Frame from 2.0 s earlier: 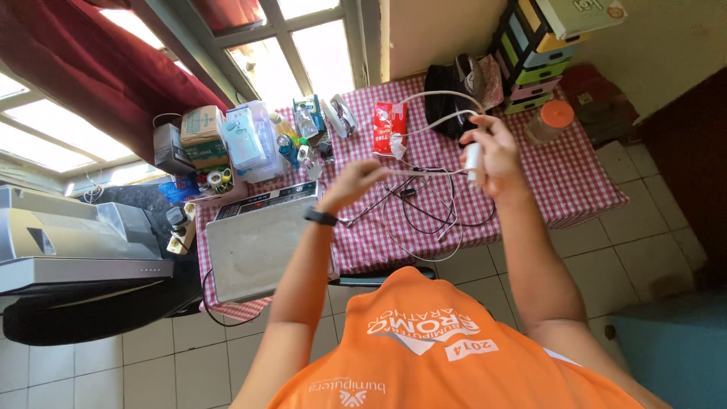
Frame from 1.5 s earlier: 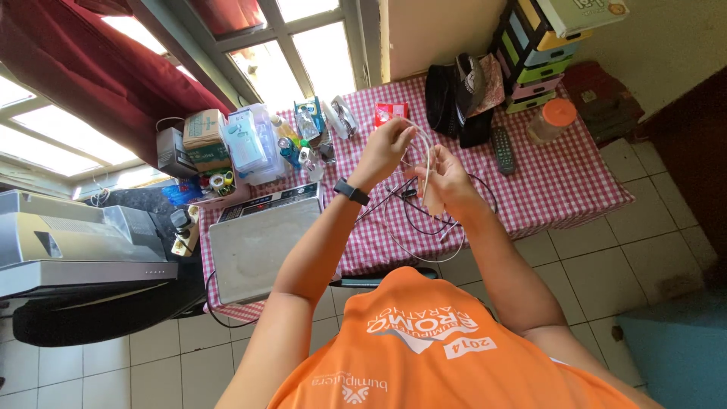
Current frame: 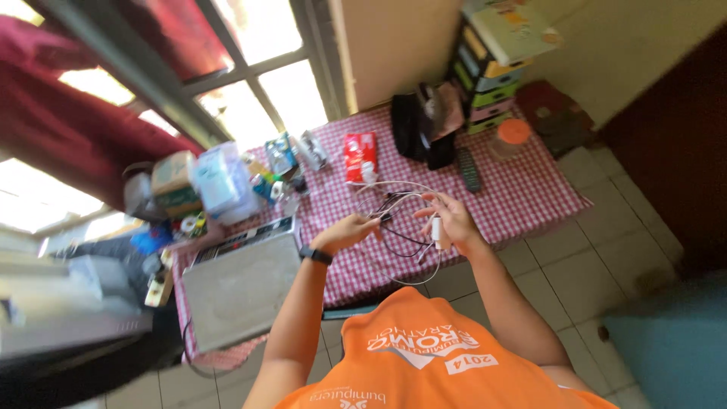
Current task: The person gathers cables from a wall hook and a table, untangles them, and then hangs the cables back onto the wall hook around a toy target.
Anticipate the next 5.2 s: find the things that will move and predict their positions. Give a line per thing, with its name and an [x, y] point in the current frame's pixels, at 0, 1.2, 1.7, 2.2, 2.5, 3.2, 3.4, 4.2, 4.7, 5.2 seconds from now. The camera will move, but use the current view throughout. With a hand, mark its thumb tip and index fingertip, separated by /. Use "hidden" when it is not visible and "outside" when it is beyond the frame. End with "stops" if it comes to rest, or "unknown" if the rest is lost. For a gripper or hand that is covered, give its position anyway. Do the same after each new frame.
white charger with cable: [436, 228] outside outside outside outside hidden hidden hidden hidden hidden
left hand: [380, 222]/[379, 241] outside outside unknown
right hand: [433, 201]/[423, 199] outside outside outside unknown

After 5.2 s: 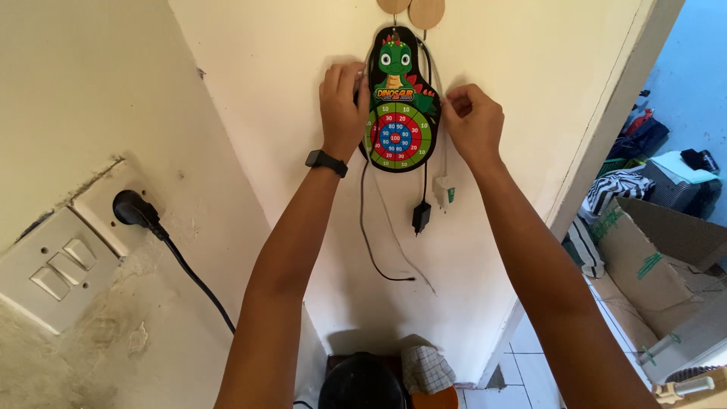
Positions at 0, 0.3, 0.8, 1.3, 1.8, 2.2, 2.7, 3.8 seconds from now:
white charger with cable: [444, 191] [428, 196] [428, 198] [428, 198] [428, 198] hidden hidden hidden
left hand: [364, 79]/[364, 68] [365, 86]/[363, 80] [362, 98]/[362, 91] [363, 156]/[358, 149] [379, 340]/[371, 331] outside unknown
right hand: [445, 101]/[451, 99] [443, 104]/[447, 103] [442, 112]/[445, 112] [439, 142]/[443, 142] [380, 330]/[381, 325] outside unknown

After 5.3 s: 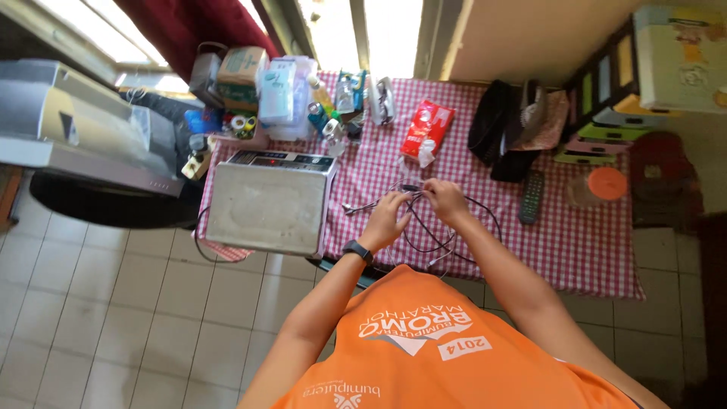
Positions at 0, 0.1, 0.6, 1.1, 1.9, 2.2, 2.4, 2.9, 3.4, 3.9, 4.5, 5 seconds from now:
small black adapter with short cable: [410, 187] [415, 191] [401, 173] [386, 184] [398, 189] [394, 189] [393, 190] [383, 197] [371, 208] [306, 243] [288, 373] outside
left hand: [410, 215]/[410, 201] [415, 206]/[415, 185] [388, 173]/[388, 177] [384, 186]/[385, 173] [391, 197]/[393, 195] [388, 193]/[391, 195] [387, 194]/[391, 195] [390, 204]/[377, 197] [364, 209]/[363, 212] [291, 260]/[295, 264] [281, 394]/[295, 390] outside
right hand: [422, 191]/[425, 188] [416, 187]/[417, 184] [419, 176]/[417, 178] [415, 179]/[416, 182] [399, 188]/[397, 178] [396, 190]/[394, 177] [395, 189]/[393, 178] [382, 198]/[376, 190] [368, 215]/[363, 202] [315, 236]/[314, 241] [297, 362]/[299, 363] outside

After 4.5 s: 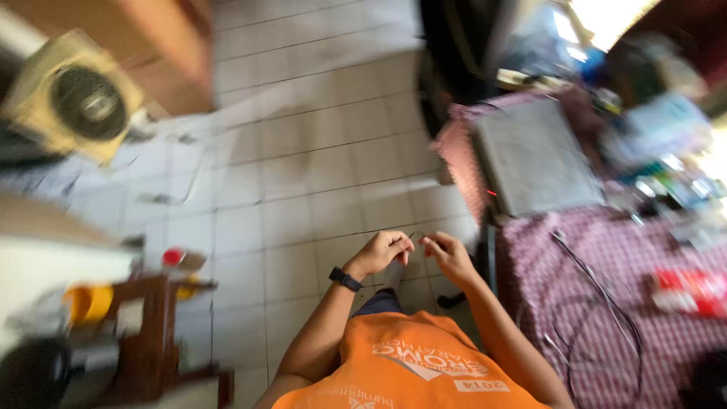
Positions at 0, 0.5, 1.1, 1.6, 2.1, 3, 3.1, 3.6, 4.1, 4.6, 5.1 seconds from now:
small black adapter with short cable: [417, 236] [233, 279] [5, 309] outside outside outside outside outside outside hidden hidden
left hand: [406, 237]/[409, 248] [217, 287]/[229, 288] outside outside outside outside outside outside outside outside [175, 213]/[176, 210]
right hand: [426, 241]/[421, 243] [244, 278]/[240, 281] [30, 306]/[36, 307] outside outside outside outside outside outside outside [178, 218]/[182, 214]

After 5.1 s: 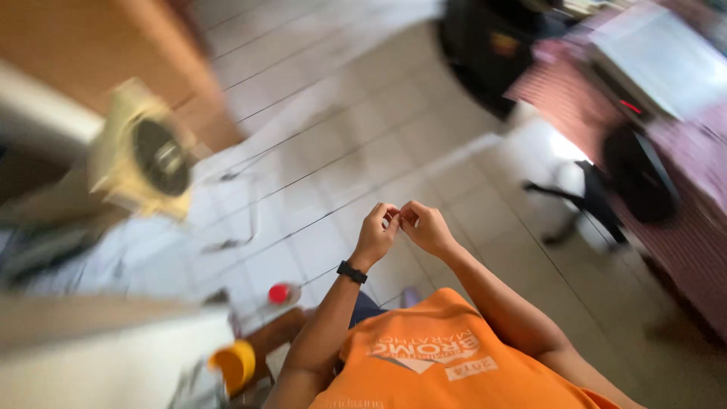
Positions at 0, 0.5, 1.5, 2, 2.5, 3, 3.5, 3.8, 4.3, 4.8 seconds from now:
left hand: [400, 216]/[398, 213] [594, 219]/[591, 217] outside outside outside outside outside outside outside outside
right hand: [400, 221]/[402, 216] [600, 232]/[602, 231] outside outside outside outside outside outside outside outside

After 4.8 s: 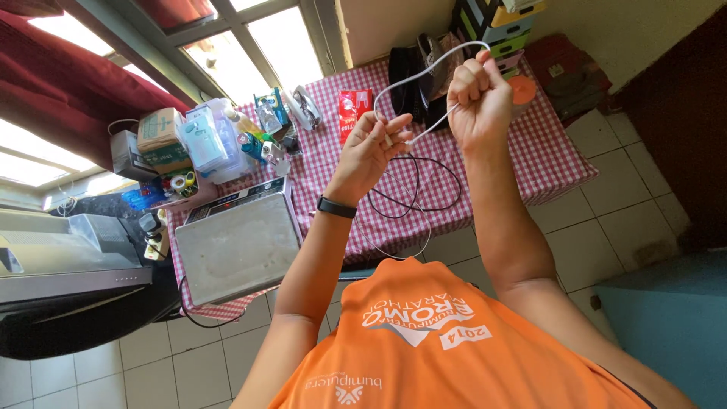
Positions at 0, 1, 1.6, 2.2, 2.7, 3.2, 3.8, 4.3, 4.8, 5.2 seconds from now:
white USB cable: [426, 70] [457, 165] [523, 260] outside outside outside hidden hidden hidden hidden
left hand: [378, 121]/[383, 123] [440, 177]/[442, 182] [516, 245]/[505, 253] outside outside outside unknown
right hand: [491, 55]/[487, 58] [493, 173]/[482, 182] [523, 281]/[509, 279] outside outside outside unknown

